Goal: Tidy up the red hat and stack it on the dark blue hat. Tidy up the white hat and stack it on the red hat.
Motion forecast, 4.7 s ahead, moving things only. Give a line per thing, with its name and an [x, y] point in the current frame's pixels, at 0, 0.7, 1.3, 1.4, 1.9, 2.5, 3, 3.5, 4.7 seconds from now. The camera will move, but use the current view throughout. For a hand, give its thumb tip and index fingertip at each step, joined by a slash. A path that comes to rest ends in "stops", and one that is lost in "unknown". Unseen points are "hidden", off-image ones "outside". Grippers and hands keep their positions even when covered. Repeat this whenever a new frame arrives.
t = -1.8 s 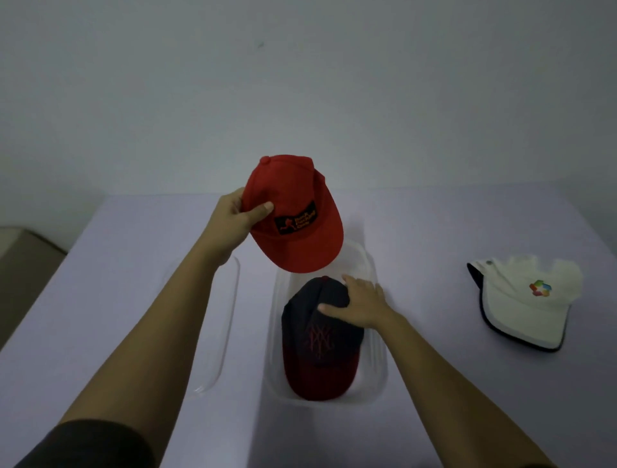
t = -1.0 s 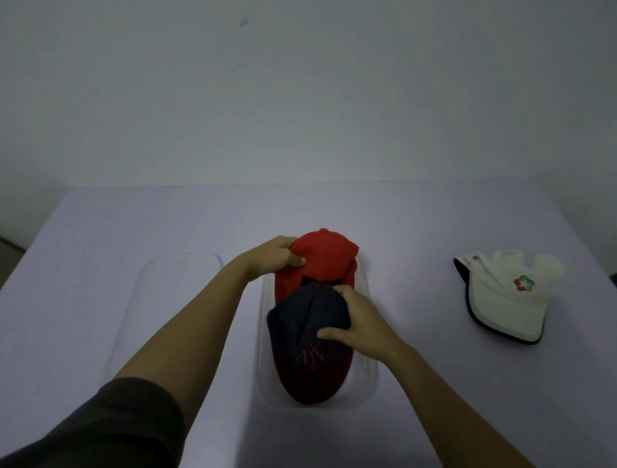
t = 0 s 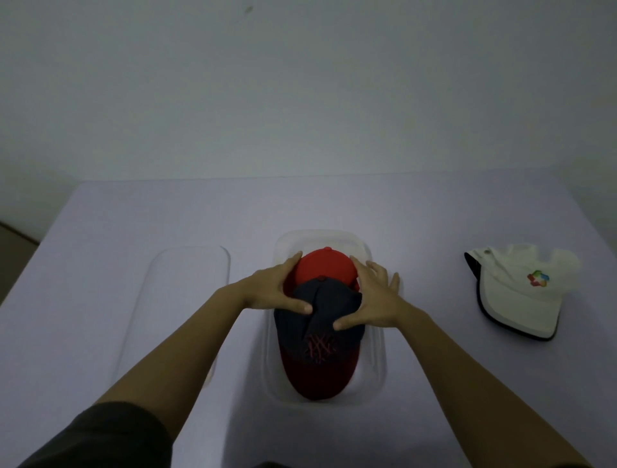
white cap with colorful logo: [523, 290] [523, 290] [523, 290] [523, 290] [523, 290] [523, 290] [522, 275] [464, 316] [465, 355]
left hand: [312, 309]/[301, 254] [310, 308]/[297, 267] [278, 295]/[284, 293] [279, 294]/[282, 293] [314, 254]/[322, 237] [475, 295]/[465, 288] [496, 297]/[497, 289] [444, 367]/[431, 353] [476, 322]/[452, 286]
right hand: [332, 327]/[352, 255] [331, 319]/[351, 277] [359, 291]/[359, 290] [359, 292]/[359, 290] [380, 272]/[383, 253] [560, 307]/[579, 311] [522, 320]/[520, 315] [521, 300]/[511, 296] [516, 334]/[500, 324]

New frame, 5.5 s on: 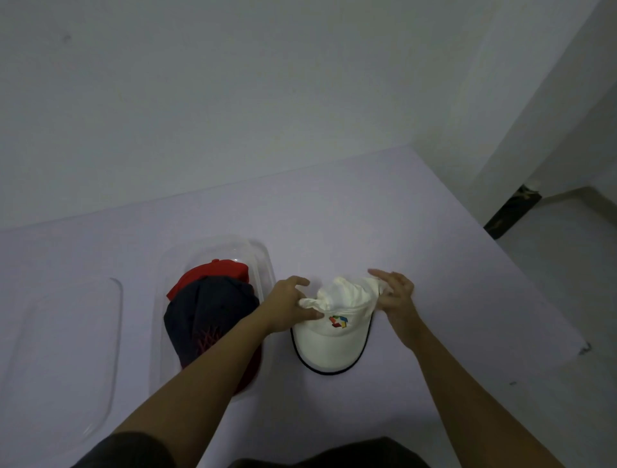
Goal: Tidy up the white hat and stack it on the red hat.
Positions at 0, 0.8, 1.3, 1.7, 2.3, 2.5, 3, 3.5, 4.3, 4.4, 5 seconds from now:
red cap: [212, 270] [212, 270] [212, 270] [212, 270] [212, 270] [212, 270] [212, 270] [212, 270] [197, 271] [195, 272] [182, 273]
white cap with colorful logo: [336, 321] [332, 326] [327, 327] [332, 327] [332, 334] [330, 328] [326, 328] [333, 299] [183, 241] [167, 244] [149, 218]
left hand: [321, 314]/[313, 306] [312, 303]/[322, 284] [324, 306]/[324, 300] [328, 305]/[337, 296] [330, 300]/[325, 308] [331, 300]/[326, 306] [301, 314]/[298, 306] [306, 274]/[298, 271] [143, 231]/[150, 215] [126, 235]/[138, 227] [116, 220]/[121, 218]
right hand: [370, 302]/[366, 275] [356, 293]/[352, 297] [377, 287]/[368, 284] [370, 288]/[356, 287] [377, 293]/[356, 297] [373, 293]/[365, 281] [364, 292]/[353, 293] [372, 263]/[364, 269] [226, 193]/[212, 190] [207, 194]/[194, 192] [185, 287]/[214, 253]

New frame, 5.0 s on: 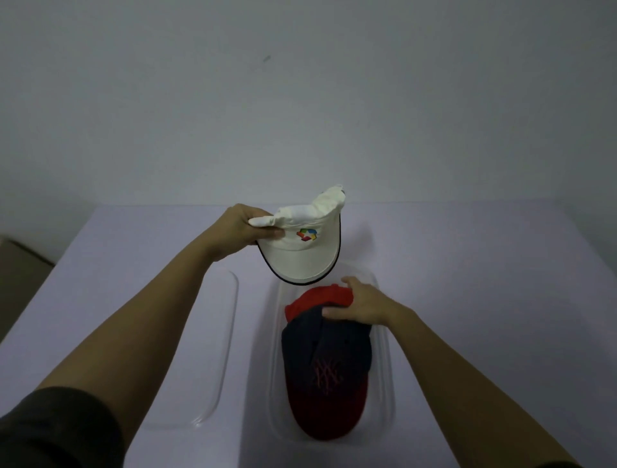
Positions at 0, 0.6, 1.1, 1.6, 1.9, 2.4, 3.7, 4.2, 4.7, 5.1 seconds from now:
white cap with colorful logo: [302, 237] [326, 255] [333, 269] [330, 267] [331, 270] [331, 282] [327, 293] [328, 294] [334, 286] [325, 278]
left hand: [279, 235]/[281, 232] [304, 255]/[306, 249] [310, 266]/[302, 266] [302, 263]/[294, 269] [307, 260]/[307, 264] [308, 279]/[319, 276] [298, 277]/[297, 275] [321, 281]/[320, 274] [322, 281]/[313, 294] [311, 301]/[309, 297]
right hand: [320, 313]/[340, 279] [326, 354]/[332, 281] [338, 328]/[354, 283] [359, 281]/[368, 240] [364, 263]/[362, 258] [349, 275]/[352, 276] [357, 288]/[352, 275] [348, 295]/[360, 302] [345, 307]/[340, 294] [354, 312]/[348, 297]

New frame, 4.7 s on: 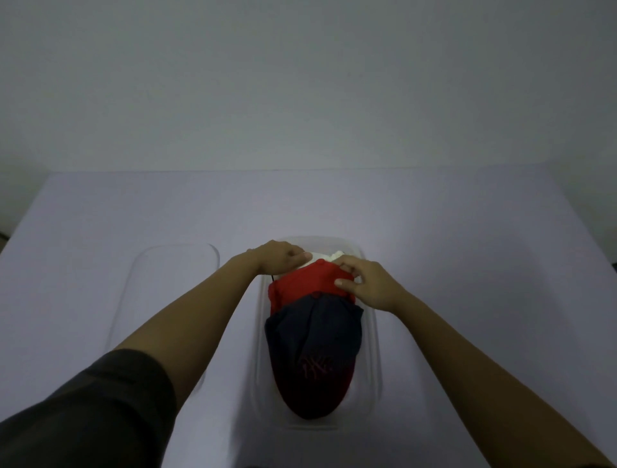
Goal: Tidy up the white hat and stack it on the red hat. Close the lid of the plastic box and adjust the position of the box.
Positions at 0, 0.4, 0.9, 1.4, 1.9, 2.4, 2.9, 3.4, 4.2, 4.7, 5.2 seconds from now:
white cap with colorful logo: [321, 258] [311, 249] stops
clear plastic lid: [162, 314] [162, 314] [162, 314] [162, 314] [162, 314] [164, 324] [157, 283] [309, 295] [318, 329] stops
left hand: [309, 254]/[299, 268] [298, 276]/[295, 270] [284, 275]/[285, 264] [280, 311]/[277, 310] [157, 304]/[157, 289] [121, 358]/[92, 345] [95, 308]/[77, 303] [252, 300]/[236, 300] [276, 305]/[272, 279] [275, 305]/[271, 280] [275, 309]/[267, 281]
right hand: [334, 281]/[328, 267] [343, 286]/[337, 270] [352, 281]/[350, 274] [353, 312]/[353, 309] [226, 312]/[226, 290] [167, 366]/[207, 329] [180, 333]/[206, 280] [347, 274]/[373, 246] [358, 321]/[376, 299] [354, 320]/[374, 297] [355, 314]/[372, 295]

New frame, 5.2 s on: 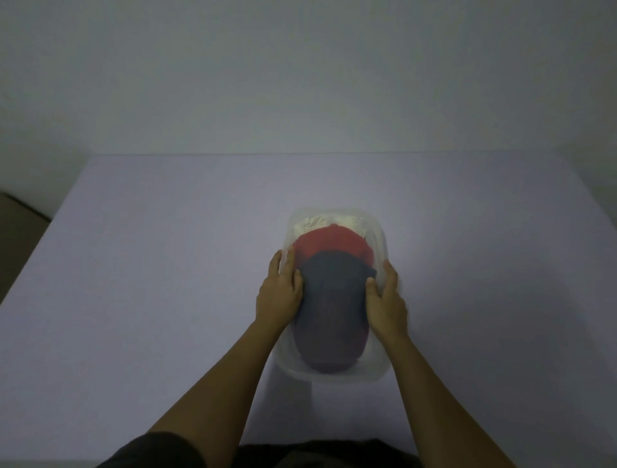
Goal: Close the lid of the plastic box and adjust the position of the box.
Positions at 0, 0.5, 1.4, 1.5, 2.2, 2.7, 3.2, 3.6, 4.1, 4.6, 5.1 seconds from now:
red cap: [334, 241] [334, 241] [334, 241] [334, 241] [334, 241] [334, 241] [334, 241] [331, 239] [335, 162] [336, 143] [336, 151]
dark blue cap with red brim: [333, 310] [333, 310] [333, 310] [333, 310] [333, 310] [333, 310] [333, 310] [330, 306] [335, 214] [338, 188] [337, 195]
white cap with colorful logo: [331, 221] [331, 221] [331, 221] [331, 221] [331, 221] [331, 221] [331, 221] [330, 221] [333, 148] [333, 131] [332, 138]
clear plastic lid: [334, 291] [335, 291] [335, 293] [335, 293] [334, 290] [333, 289] [334, 294] [333, 288] [337, 198] [340, 173] [339, 180]
clear plastic box: [334, 300] [334, 300] [334, 300] [334, 300] [334, 300] [334, 300] [334, 300] [333, 294] [338, 208] [340, 183] [339, 189]
left hand: [299, 269]/[291, 245] [301, 267]/[292, 244] [302, 264]/[294, 243] [303, 264]/[295, 245] [300, 240]/[283, 224] [296, 238]/[281, 223] [290, 259]/[271, 248] [288, 296]/[284, 299] [306, 208]/[296, 211] [312, 183]/[307, 189] [313, 189]/[302, 195]
right hand: [373, 275]/[388, 260] [373, 225]/[387, 229] [369, 220]/[370, 232] [368, 221]/[364, 233] [368, 212]/[368, 213] [371, 215]/[374, 220] [363, 265]/[390, 257] [366, 306]/[383, 300] [370, 210]/[381, 212] [367, 183]/[382, 187] [364, 189]/[379, 192]

